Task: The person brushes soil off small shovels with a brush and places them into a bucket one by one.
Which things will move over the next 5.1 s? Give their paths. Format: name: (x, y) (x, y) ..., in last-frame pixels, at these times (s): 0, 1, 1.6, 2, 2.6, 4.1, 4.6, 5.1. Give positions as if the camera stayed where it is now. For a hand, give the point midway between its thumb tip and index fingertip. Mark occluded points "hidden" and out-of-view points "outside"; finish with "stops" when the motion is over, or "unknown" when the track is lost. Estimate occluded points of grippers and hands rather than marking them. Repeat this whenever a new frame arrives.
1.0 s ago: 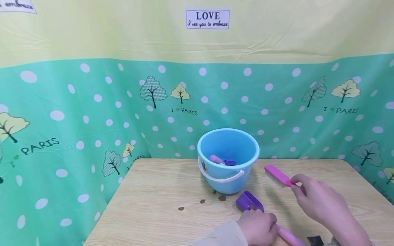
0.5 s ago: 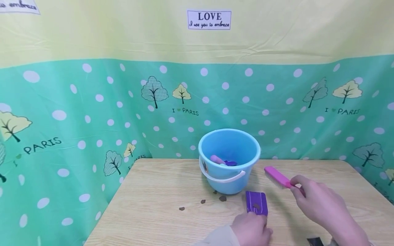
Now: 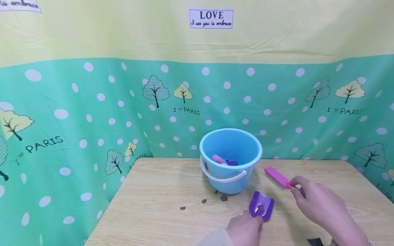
purple toy shovel with pink handle: (260, 208) (256, 214) (254, 216) (252, 216) (246, 214) (226, 212) stops
pink cleaning brush: (282, 180) (278, 181) (276, 182) (273, 184) (260, 196) (237, 206) (244, 201) (251, 198)
left hand: (258, 238) (244, 233) (241, 233) (239, 232) (233, 228) (218, 223) (215, 225) (216, 226)
right hand: (292, 189) (288, 191) (286, 192) (283, 195) (270, 207) (246, 217) (253, 211) (257, 208)

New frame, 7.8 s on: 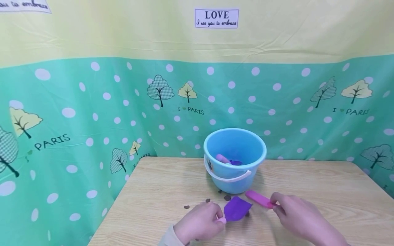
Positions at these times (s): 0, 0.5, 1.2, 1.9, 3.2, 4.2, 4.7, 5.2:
pink cleaning brush: (263, 201) (264, 200) (260, 199) (242, 203) (251, 201) (238, 201) (245, 198) (254, 201)
left hand: (221, 226) (221, 222) (220, 225) (220, 223) (222, 222) (223, 218) stops
right hand: (272, 211) (275, 211) (270, 211) (252, 216) (258, 214) (246, 215) (252, 211) (262, 212)

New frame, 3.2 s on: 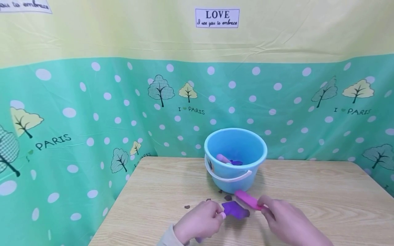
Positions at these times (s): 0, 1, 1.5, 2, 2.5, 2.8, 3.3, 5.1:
purple toy shovel with pink handle: (233, 210) (228, 208) (232, 207) (233, 205) (234, 205) (234, 203) (240, 204) (244, 180)
pink cleaning brush: (252, 202) (239, 202) (246, 199) (255, 201) (263, 203) (267, 200) (275, 189) (283, 190)
left hand: (223, 222) (223, 218) (223, 219) (223, 218) (224, 218) (225, 219) (227, 221) (230, 205)
right hand: (258, 214) (247, 215) (253, 211) (263, 212) (276, 213) (280, 211) (286, 202) (290, 202)

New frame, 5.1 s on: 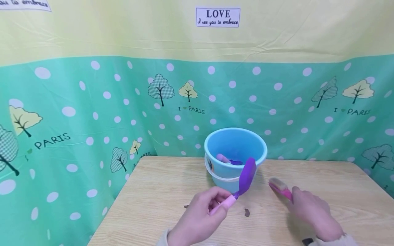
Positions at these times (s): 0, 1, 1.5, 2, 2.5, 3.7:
purple toy shovel with pink handle: (244, 180) (229, 144) (235, 146) (238, 153) (242, 161) hidden
left hand: (230, 205) (220, 162) (225, 157) (230, 157) (234, 158) unknown
right hand: (290, 202) (285, 208) stops

